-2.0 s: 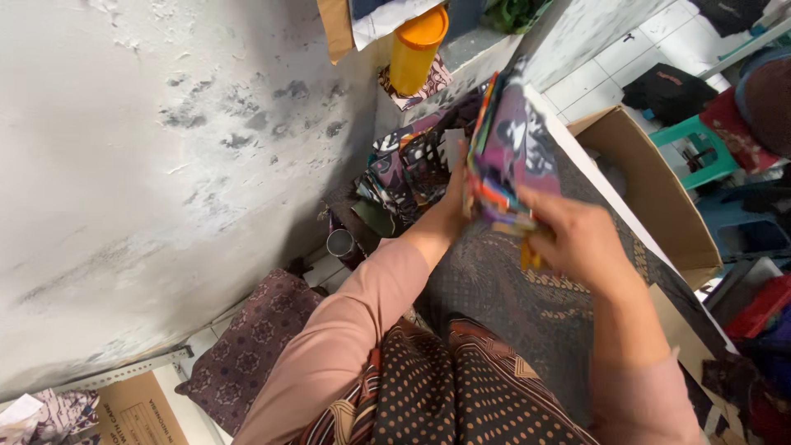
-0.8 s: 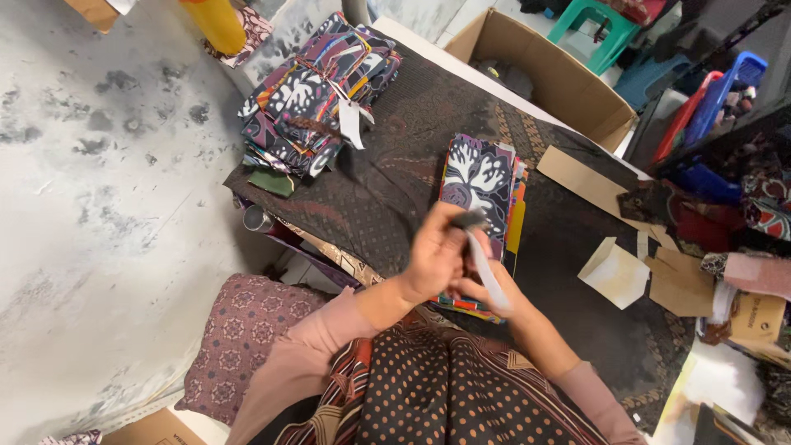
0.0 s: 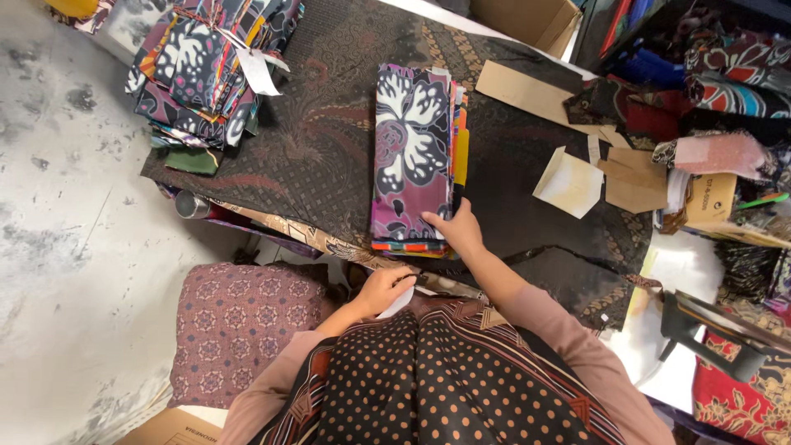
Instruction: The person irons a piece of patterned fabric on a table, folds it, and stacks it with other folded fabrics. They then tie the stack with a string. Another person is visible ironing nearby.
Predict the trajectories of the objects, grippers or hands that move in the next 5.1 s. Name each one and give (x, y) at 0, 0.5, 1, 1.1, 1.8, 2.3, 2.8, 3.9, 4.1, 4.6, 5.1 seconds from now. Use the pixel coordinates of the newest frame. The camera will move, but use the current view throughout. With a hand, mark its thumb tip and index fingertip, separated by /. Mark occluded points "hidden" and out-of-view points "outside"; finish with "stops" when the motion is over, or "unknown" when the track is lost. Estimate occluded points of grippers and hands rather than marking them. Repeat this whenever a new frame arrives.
purple butterfly-print fabric stack: (415, 161) (424, 156) (423, 208) (423, 208) (423, 208) (426, 202) stops
dark fabric tie strip with white tag: (476, 282) (354, 214) (336, 206) (337, 210) (430, 153) (425, 207) (420, 211) (439, 212) (443, 213) (438, 210) (444, 206)
left hand: (410, 279)/(410, 276) (322, 206)/(331, 207) (262, 177)/(279, 173) (249, 186)/(265, 178) (394, 149)/(384, 142) (432, 266)/(433, 232) (410, 220)/(408, 211) (415, 187)/(413, 188) (421, 194)/(418, 190) (412, 216)/(397, 201) (424, 191)/(423, 187)
right hand: (430, 212)/(463, 200) (448, 198)/(448, 189) (537, 240)/(546, 237) (543, 225)/(546, 228) (471, 193)/(470, 185) (440, 213)/(427, 198) (423, 201)/(420, 208) (468, 207)/(476, 206) (466, 225)/(474, 224) (466, 223)/(473, 222) (458, 215)/(462, 210)

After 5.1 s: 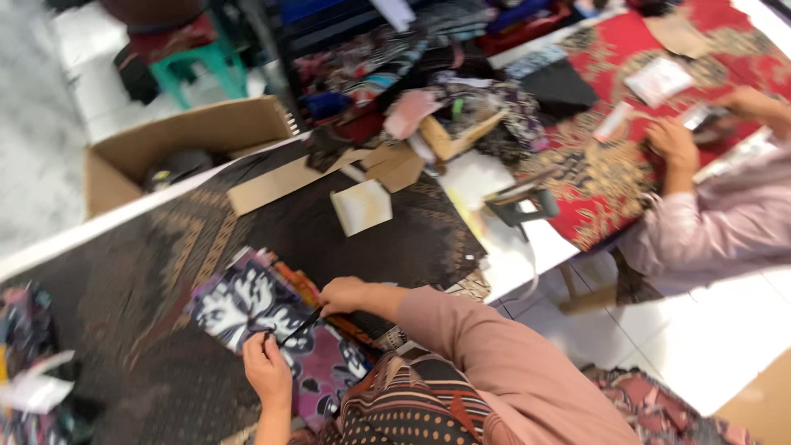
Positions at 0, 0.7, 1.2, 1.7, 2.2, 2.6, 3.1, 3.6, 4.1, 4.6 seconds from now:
purple butterfly-print fabric stack: (287, 331) (287, 331) (283, 334) (274, 339) (276, 335) (274, 351) (272, 358) (284, 341) (281, 338) (358, 288)
purple patterned bundle of fabric pieces: (27, 358) (27, 358) (27, 358) (27, 358) (27, 358) (27, 358) outside (14, 404) (1, 402) outside
dark fabric tie strip with white tag: (297, 328) (265, 328) (285, 314) (276, 322) (282, 341) (274, 344) (277, 364) (277, 364) (276, 355) (358, 301)
white and maroon tie string with tag: (31, 383) (31, 383) (31, 383) (31, 383) (31, 383) (31, 383) (31, 383) (32, 392) (25, 386) (16, 395)
left hand: (270, 335)/(268, 332) (305, 321)/(300, 320) (281, 333)/(266, 315) (273, 343)/(232, 324) (279, 352)/(272, 346) (270, 388)/(264, 386) outside outside outside outside
right hand: (319, 319)/(321, 309) (267, 321)/(260, 321) (284, 348)/(270, 333) (284, 349)/(271, 344) (293, 333)/(295, 337) (294, 335)/(294, 331) (300, 331)/(300, 312) (312, 333)/(325, 306) (314, 341)/(316, 318) (378, 281)/(383, 250)

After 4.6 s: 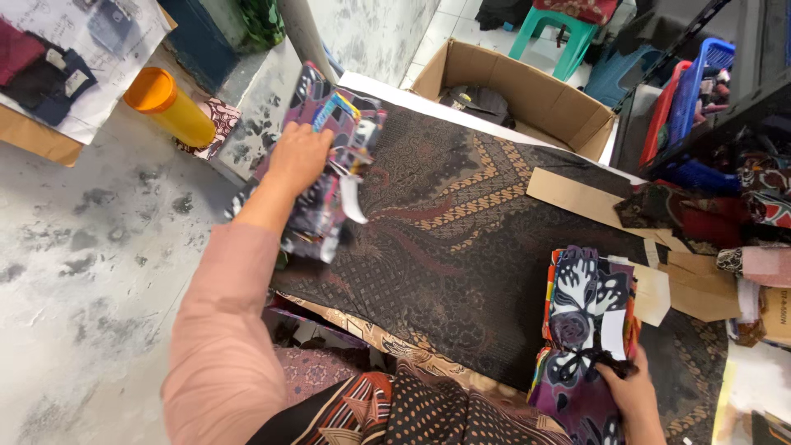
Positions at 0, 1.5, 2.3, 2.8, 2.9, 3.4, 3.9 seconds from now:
purple butterfly-print fabric stack: (583, 344) (594, 331) (582, 350) (711, 385) (736, 385) (463, 300) (435, 311)
purple patterned bundle of fabric pieces: (315, 167) (448, 308) (442, 305) (447, 307) (443, 309) (408, 290) (408, 290)
dark fabric tie strip with white tag: (583, 358) (603, 374) (581, 366) (689, 399) (716, 398) (458, 305) (477, 341)
white and maroon tie string with tag: (346, 179) (464, 254) (368, 301) (542, 293) stops
left hand: (334, 151)/(324, 144) (452, 299)/(453, 293) (321, 309)/(304, 293) (465, 362)/(453, 315) (464, 358)/(449, 314) (410, 357)/(416, 337) (411, 366)/(401, 348)
right hand: (601, 355)/(632, 337) (468, 295)/(476, 268) (602, 355)/(626, 340) (694, 415)/(757, 408) (721, 418)/outside (483, 326)/(501, 299) (462, 364)/(479, 309)

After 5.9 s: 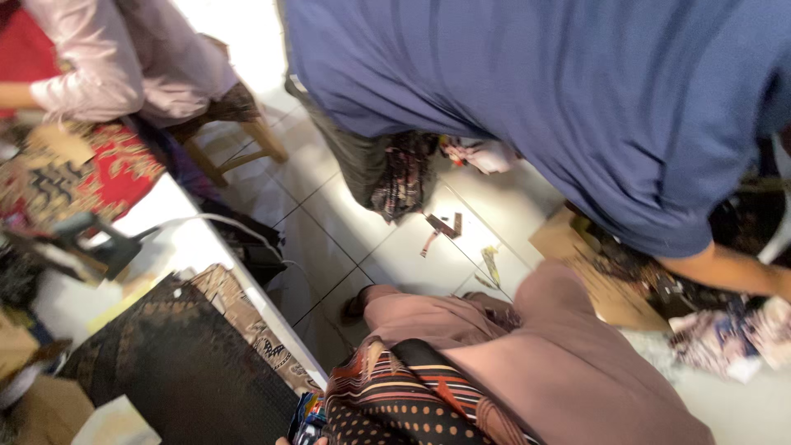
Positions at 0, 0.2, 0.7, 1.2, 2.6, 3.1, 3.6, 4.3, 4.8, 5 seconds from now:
purple butterfly-print fabric stack: (307, 418) (300, 424) outside stops
left hand: (298, 404)/(257, 398) (297, 425)/(254, 413) outside outside outside outside outside outside outside outside
right hand: (447, 246)/(458, 247) (419, 264)/(432, 264) outside/(190, 444) outside outside outside outside outside outside outside

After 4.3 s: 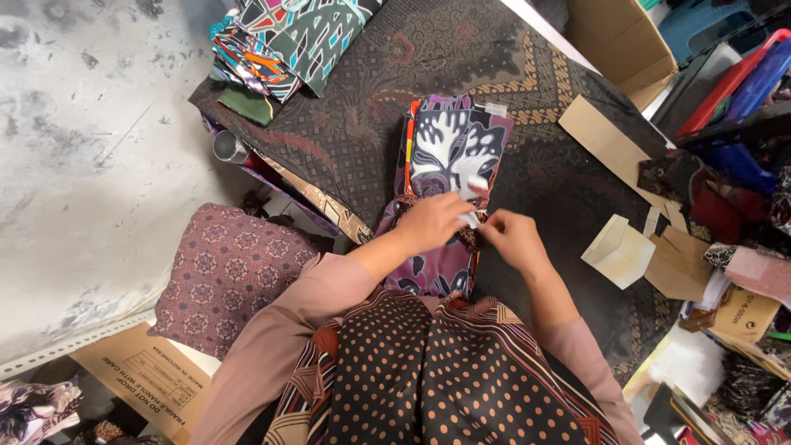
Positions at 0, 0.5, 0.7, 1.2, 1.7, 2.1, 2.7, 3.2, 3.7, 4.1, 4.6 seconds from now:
purple butterfly-print fabric stack: (445, 192) (445, 192) (445, 192) (445, 192) (445, 192) (445, 192) (445, 192) (445, 192) (445, 192) (447, 205) (511, 195)
teal geometric-print fabric bundle: (294, 43) (294, 43) (294, 43) (294, 43) (294, 43) (294, 43) (294, 43) (294, 43) (294, 43) (323, 5) (406, 80)
white and maroon tie string with tag: (471, 216) (455, 190) (452, 196) (451, 200) (449, 203) (443, 210) (450, 201) (449, 205) (453, 198) (454, 224) (509, 216)
left hand: (464, 222)/(470, 208) (448, 206)/(450, 184) (447, 209)/(445, 174) (448, 214)/(445, 164) (446, 204)/(441, 154) (443, 217)/(437, 162) (443, 218)/(462, 196) (453, 215)/(450, 205) (335, 108)/(316, 92) (275, 43)/(252, 39) (405, 206)/(402, 175)
right hand: (481, 225)/(488, 228) (469, 214)/(464, 190) (457, 216)/(457, 191) (454, 221)/(462, 210) (455, 224)/(449, 210) (450, 219)/(450, 210) (453, 219)/(453, 213) (460, 205)/(455, 211) (496, 193)/(506, 183) (463, 247)/(478, 227) (515, 252)/(533, 230)

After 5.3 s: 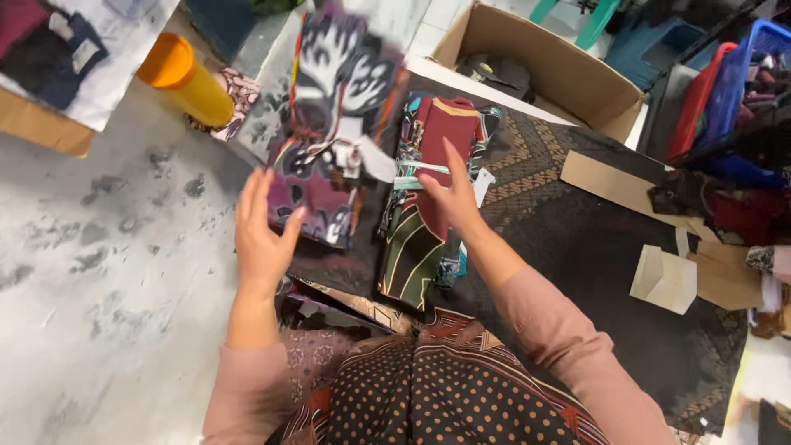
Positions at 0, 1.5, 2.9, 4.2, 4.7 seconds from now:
purple butterfly-print fabric stack: (334, 130) (353, 141) stops
teal geometric-print fabric bundle: (435, 192) (507, 245) (520, 251) (539, 255) (520, 258)
white and maroon tie string with tag: (346, 146) (372, 136) stops
left hand: (305, 212)/(273, 173) (459, 284)/(447, 259) (499, 237)/(496, 236) (521, 263)/(518, 256) (500, 275)/(493, 263)
right hand: (428, 181)/(450, 145) (518, 291)/(526, 268) (507, 254)/(512, 253) (525, 272)/(530, 251) (509, 279)/(516, 270)

